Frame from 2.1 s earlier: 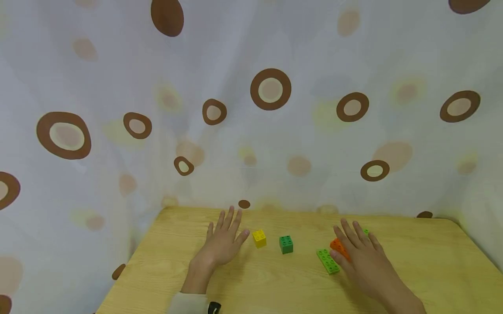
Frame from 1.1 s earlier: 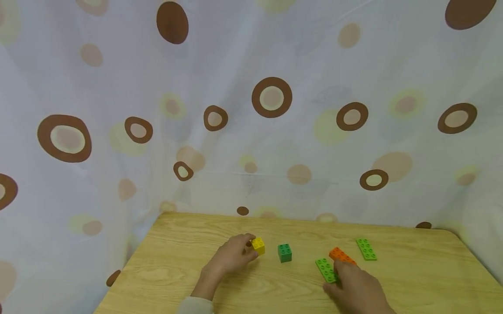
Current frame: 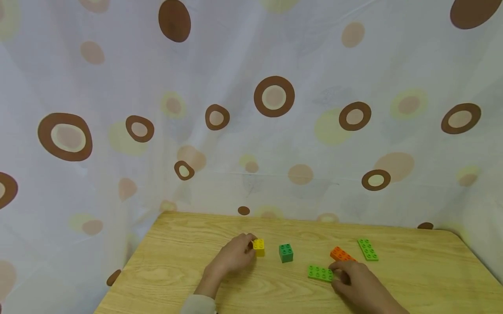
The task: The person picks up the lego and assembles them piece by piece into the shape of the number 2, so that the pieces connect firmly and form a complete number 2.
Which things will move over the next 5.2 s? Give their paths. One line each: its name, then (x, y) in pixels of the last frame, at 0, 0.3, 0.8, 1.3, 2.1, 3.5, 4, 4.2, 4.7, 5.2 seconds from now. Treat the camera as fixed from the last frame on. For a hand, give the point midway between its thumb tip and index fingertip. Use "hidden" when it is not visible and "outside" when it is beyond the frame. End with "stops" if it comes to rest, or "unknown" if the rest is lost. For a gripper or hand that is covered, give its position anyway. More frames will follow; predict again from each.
yellow square lego brick: (259, 248) (260, 246) (294, 271) (303, 275) (306, 275) (304, 276) (303, 276) (303, 276) (304, 277) (304, 284)
light green flat lego plate: (321, 274) (319, 276) (313, 279) (313, 282) (314, 283) (313, 283) stops
orange flat lego plate: (342, 256) (342, 256) (342, 256) (342, 256) (342, 256) (342, 256) (344, 257) (345, 256) (319, 262) (312, 270)
left hand: (262, 242) (265, 241) (296, 263) (304, 270) (308, 271) (305, 272) stops
right hand: (331, 272) (329, 274) (324, 277) (321, 280) (321, 280) (323, 269) (344, 251) (343, 252) (321, 255) (312, 264)

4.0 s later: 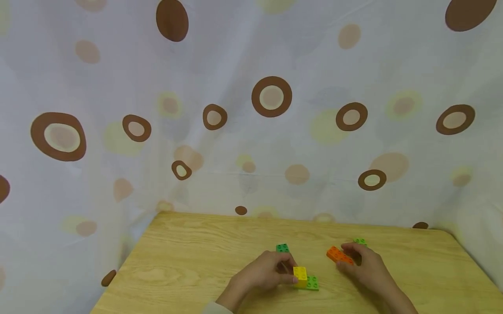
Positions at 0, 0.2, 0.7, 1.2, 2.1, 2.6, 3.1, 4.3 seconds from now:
orange flat lego plate: (340, 256) (341, 256) (316, 261) (309, 269) stops
right hand: (340, 250) (340, 252) (318, 254) (309, 263) stops

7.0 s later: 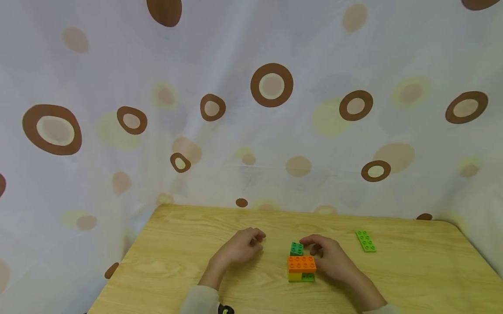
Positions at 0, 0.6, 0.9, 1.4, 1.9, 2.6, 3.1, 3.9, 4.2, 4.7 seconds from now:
dark green square lego brick: (296, 249) (302, 246) (309, 245) (321, 240) (316, 250) (312, 258) stops
left hand: (269, 239) (271, 240) (275, 236) (287, 233) (288, 235) unknown
right hand: (307, 247) (307, 242) (312, 241) (324, 236) (318, 246) (315, 255) (314, 255) (313, 256) (327, 250) (367, 237)

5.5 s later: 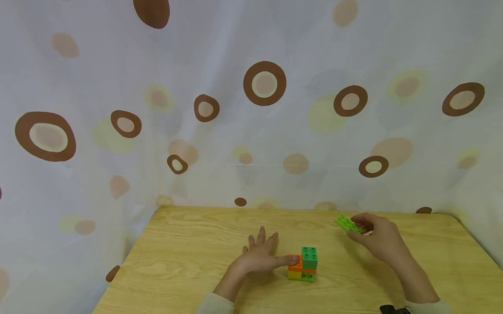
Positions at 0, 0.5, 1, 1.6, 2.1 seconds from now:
light green flat lego plate: (349, 224) (310, 242) (302, 250) (301, 251) (305, 250)
right hand: (349, 224) (316, 238) (308, 245) (306, 250) (309, 244)

